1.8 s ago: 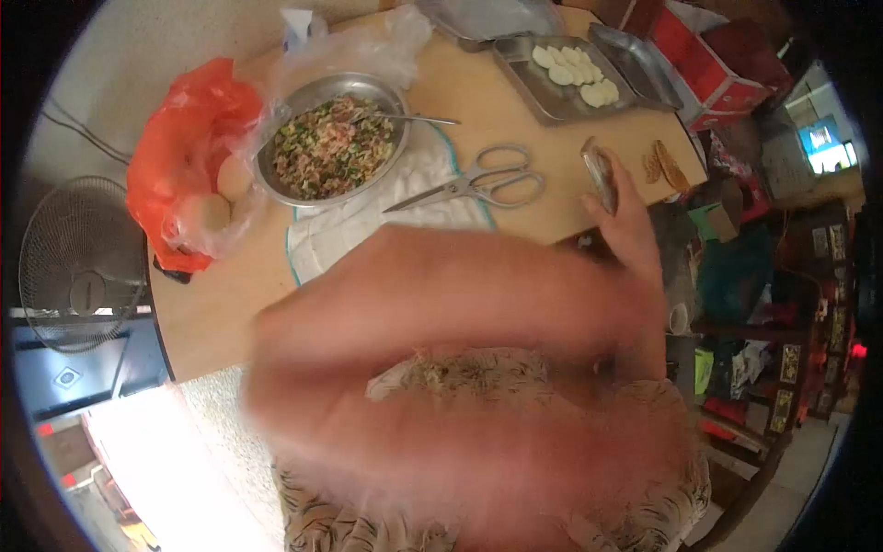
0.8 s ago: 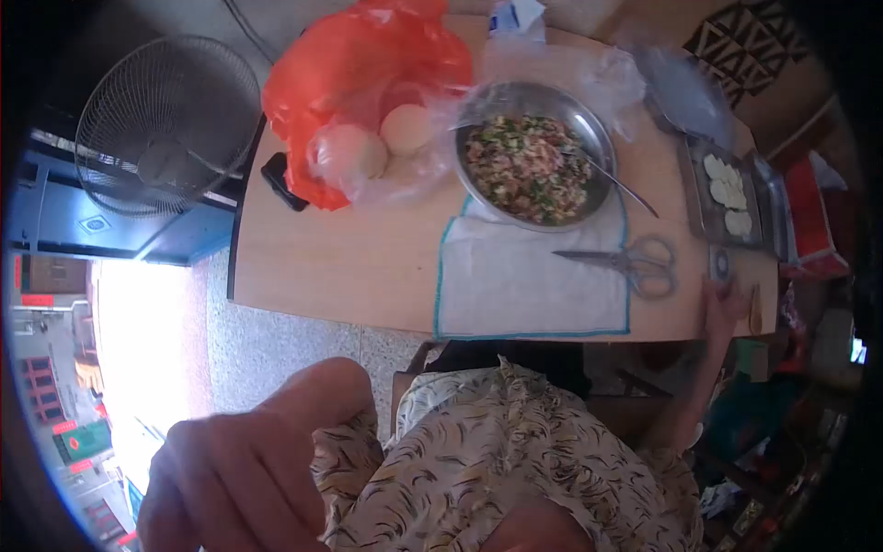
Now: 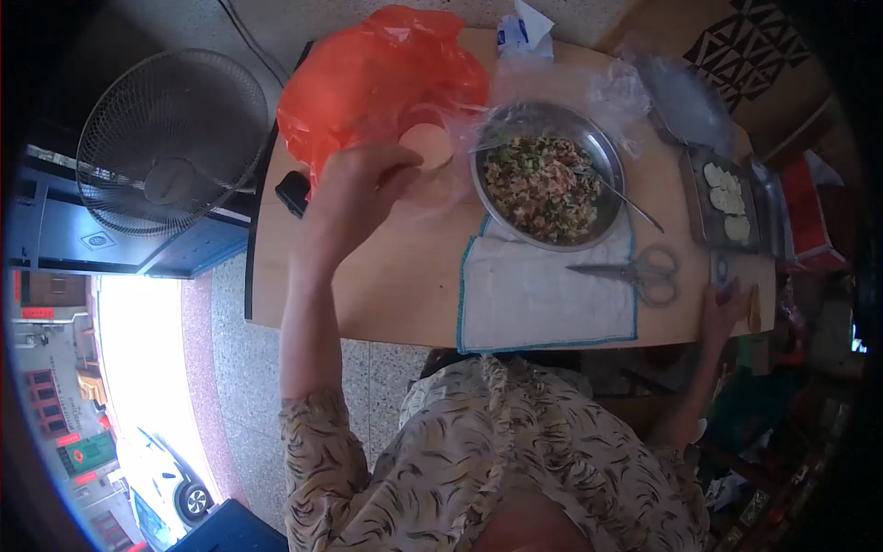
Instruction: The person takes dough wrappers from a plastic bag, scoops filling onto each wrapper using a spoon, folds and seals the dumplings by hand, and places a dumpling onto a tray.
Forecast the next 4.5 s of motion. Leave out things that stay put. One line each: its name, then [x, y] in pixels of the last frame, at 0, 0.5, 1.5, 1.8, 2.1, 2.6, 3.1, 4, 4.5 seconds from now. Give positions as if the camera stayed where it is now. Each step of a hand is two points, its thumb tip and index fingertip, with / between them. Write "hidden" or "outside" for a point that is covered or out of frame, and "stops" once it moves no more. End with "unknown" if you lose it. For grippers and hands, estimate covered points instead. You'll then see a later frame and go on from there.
metal spoon: [621, 196] [621, 196] [566, 193] [566, 172] [545, 178] [593, 240] [560, 232] [574, 244] [583, 231]
round dough wrapper: [426, 145] hidden hidden hidden [426, 126] [447, 177] [452, 164] [474, 210] [490, 228]
left hand: [404, 173]/[412, 164] [415, 140]/[416, 135] [421, 123]/[419, 119] [422, 121]/[416, 116] [402, 120]/[397, 120] [403, 175]/[418, 154] [437, 156]/[445, 138] [461, 199]/[478, 187] [475, 218]/[488, 206]
right hand: [712, 288]/[734, 277] [650, 248]/[667, 212] [589, 226]/[584, 203] [588, 196]/[581, 171] [571, 213]/[557, 188] [632, 261]/[624, 247] [593, 250]/[585, 236] [606, 267]/[601, 249] [613, 231]/[591, 229]

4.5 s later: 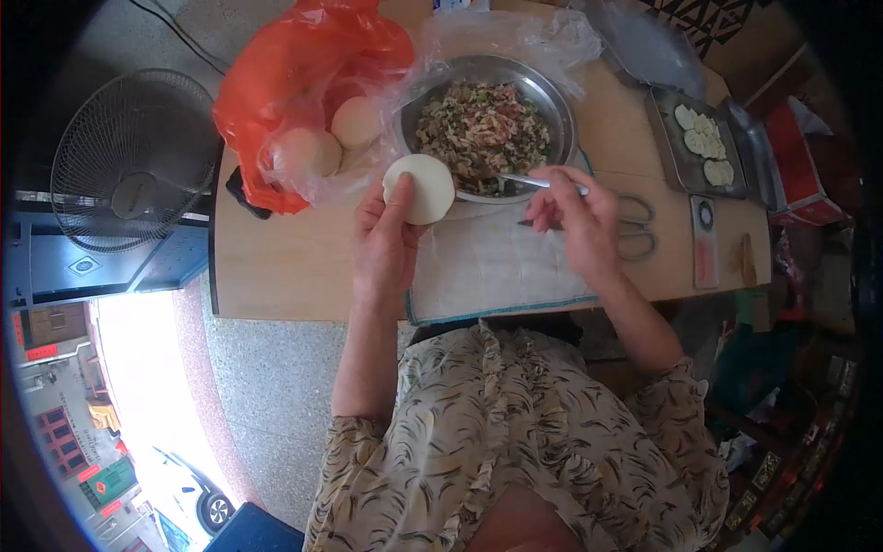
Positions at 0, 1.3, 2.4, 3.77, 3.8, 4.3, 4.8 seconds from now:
metal spoon: [527, 181] [561, 121] [506, 172] [499, 145] [498, 144] [472, 156] [562, 138]
round dough wrapper: [418, 189] [428, 119] [397, 123] [429, 134] [430, 135] [435, 137] [452, 138]
left hand: [399, 180]/[416, 167] [393, 121]/[426, 102] [369, 130]/[393, 109] [407, 133]/[429, 103] [407, 132]/[430, 103] [414, 138]/[440, 105] [451, 142]/[458, 108]
right hand: [558, 175]/[534, 177] [606, 156]/[586, 131] [563, 163]/[536, 167] [526, 199]/[514, 168] [528, 199]/[516, 166] [520, 206]/[501, 179] [594, 182]/[591, 155]

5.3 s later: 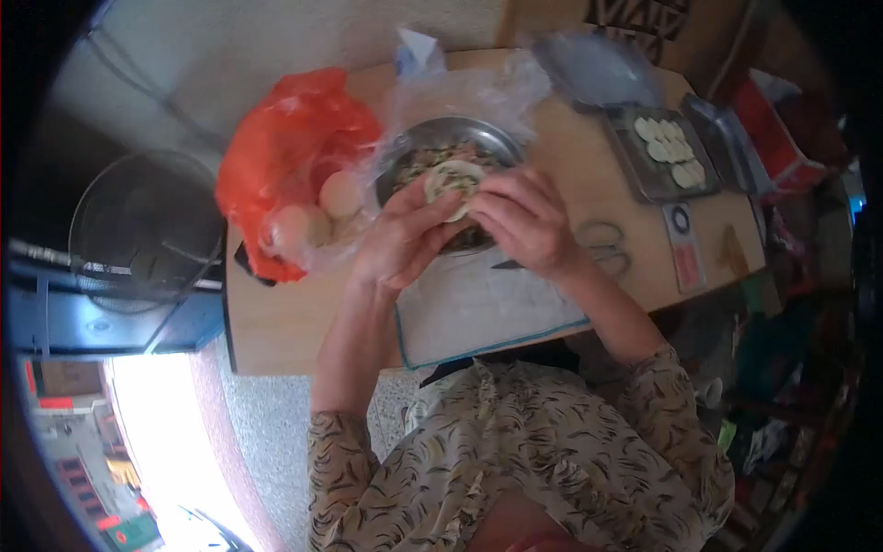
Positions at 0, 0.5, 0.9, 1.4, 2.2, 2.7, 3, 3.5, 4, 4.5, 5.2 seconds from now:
round dough wrapper: [454, 188] [445, 187] [445, 195] [442, 200] [457, 204] [460, 192] [461, 194] [457, 198] [458, 203] [474, 205] [470, 210]
left hand: [447, 191]/[462, 166] [435, 193]/[449, 164] [424, 182]/[452, 164] [433, 188]/[456, 169] [473, 214]/[473, 178] [452, 196]/[465, 167] [452, 199]/[460, 167] [458, 207]/[457, 185] [462, 210]/[460, 182] [457, 214]/[458, 199] [459, 214]/[456, 188]
right hand: [480, 214]/[480, 202] [468, 212]/[470, 196] [471, 215]/[454, 193] [470, 217]/[457, 197] [477, 202]/[472, 185] [484, 197]/[484, 173] [484, 204]/[487, 179] [482, 203]/[475, 181] [483, 202]/[478, 182] [486, 200]/[478, 188] [483, 209]/[478, 193]

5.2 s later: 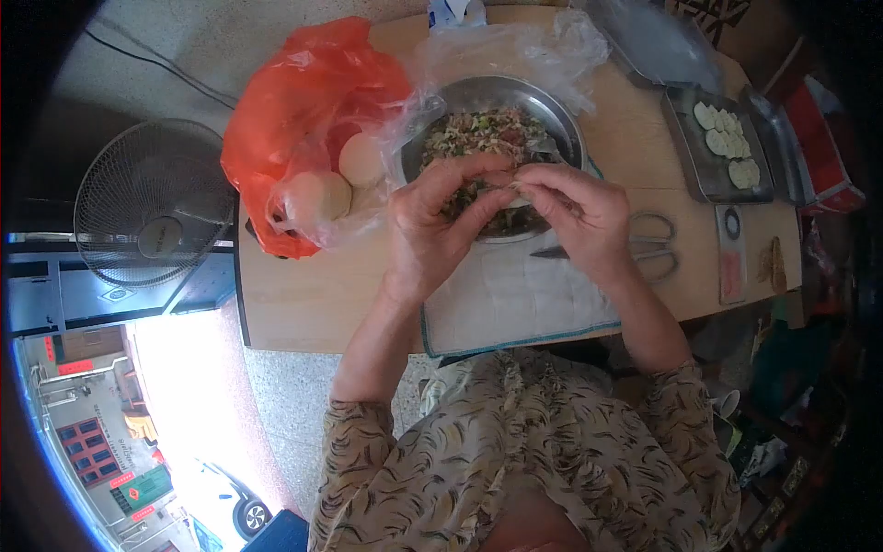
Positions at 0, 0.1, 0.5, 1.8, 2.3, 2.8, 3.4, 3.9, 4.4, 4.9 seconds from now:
left hand: [500, 196]/[499, 166] [499, 195]/[498, 162] [491, 187]/[481, 144] [511, 204]/[512, 165] [509, 206]/[513, 167] [517, 213]/[516, 165] [507, 196]/[514, 161] [510, 202]/[513, 174] [515, 211]/[517, 186] [514, 208]/[508, 183]
right hand: [529, 193]/[526, 174] [528, 194]/[524, 175] [532, 197]/[528, 165] [546, 196]/[554, 173] [547, 194]/[546, 174] [538, 200]/[541, 173] [540, 197]/[552, 172] [539, 200]/[545, 181] [538, 206]/[540, 184] [535, 203]/[533, 184]

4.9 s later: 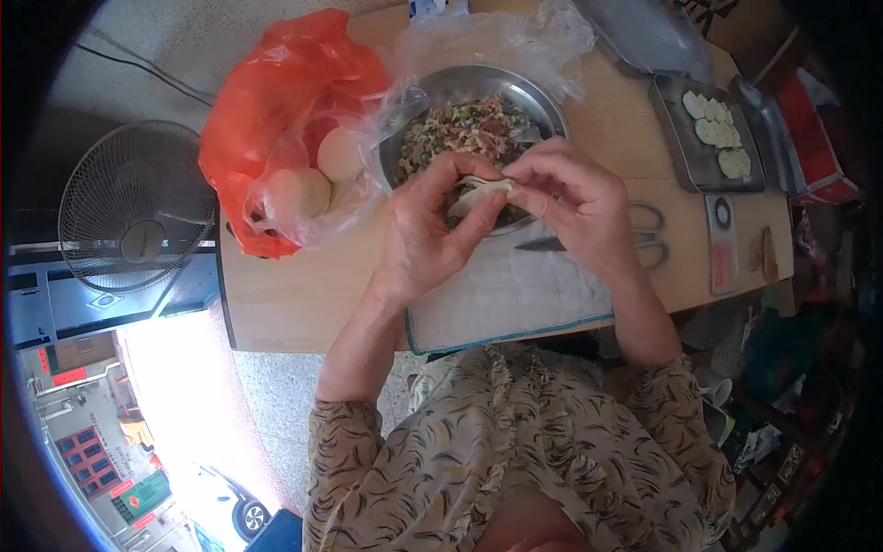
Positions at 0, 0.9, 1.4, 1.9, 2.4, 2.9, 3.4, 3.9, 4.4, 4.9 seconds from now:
round dough wrapper: [481, 195] [491, 188] [493, 184] [491, 190] [504, 192] [502, 194] [500, 193] [502, 188] [513, 200] [509, 206]
left hand: [496, 201]/[489, 175] [488, 190]/[490, 171] [485, 194]/[486, 172] [485, 188]/[489, 175] [485, 191]/[490, 181] [484, 190]/[488, 178] [485, 190]/[486, 180] [481, 189]/[482, 171] [479, 197]/[494, 174] [484, 197]/[493, 181]

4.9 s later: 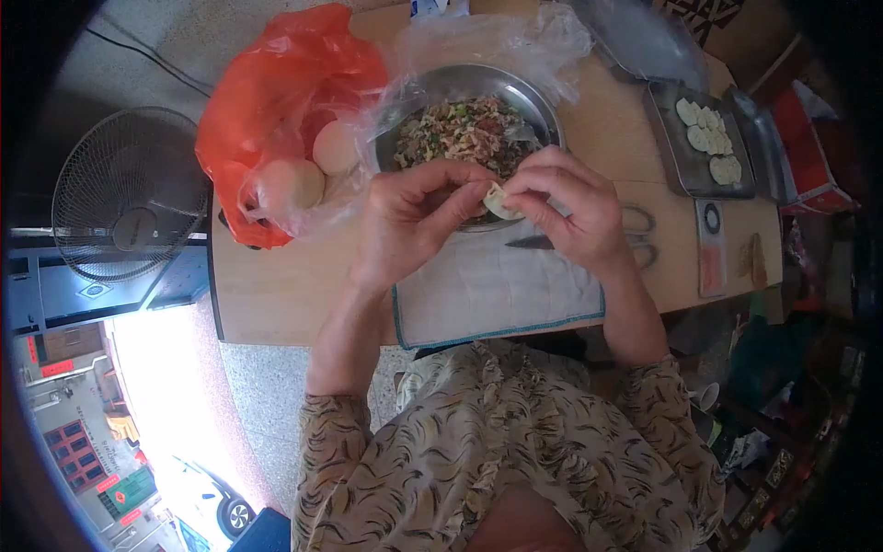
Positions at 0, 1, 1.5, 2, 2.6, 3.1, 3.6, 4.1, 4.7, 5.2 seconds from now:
metal spoon: [524, 135] [524, 135] [524, 135] [524, 135] [524, 135] [524, 135] [524, 135] [524, 135] [551, 146] [519, 164]
round dough wrapper: [502, 200] [507, 236] [485, 311] [508, 363] [561, 369] [722, 163] [717, 165] [730, 171] stops
round dough wrapper: [338, 146] [338, 146] [338, 146] [338, 146] [338, 146] [338, 146] [338, 146] [320, 139] [294, 130] [348, 205]
left hand: [478, 191]/[487, 176] [485, 221]/[517, 181] [447, 286]/[498, 238] [484, 336]/[535, 293] [536, 336]/[563, 308] [540, 363]/[553, 334] [378, 264]/[385, 248] [343, 154]/[337, 150] [261, 127]/[282, 127] [314, 185]/[339, 174]
right hand: [511, 201]/[515, 187] [507, 231]/[514, 206] [514, 312]/[515, 287] [522, 357]/[531, 352] [567, 360]/[572, 352] [717, 159]/[717, 156] [712, 160]/[711, 153] [632, 213]/[632, 186] [584, 180]/[579, 155] [539, 209]/[532, 185]

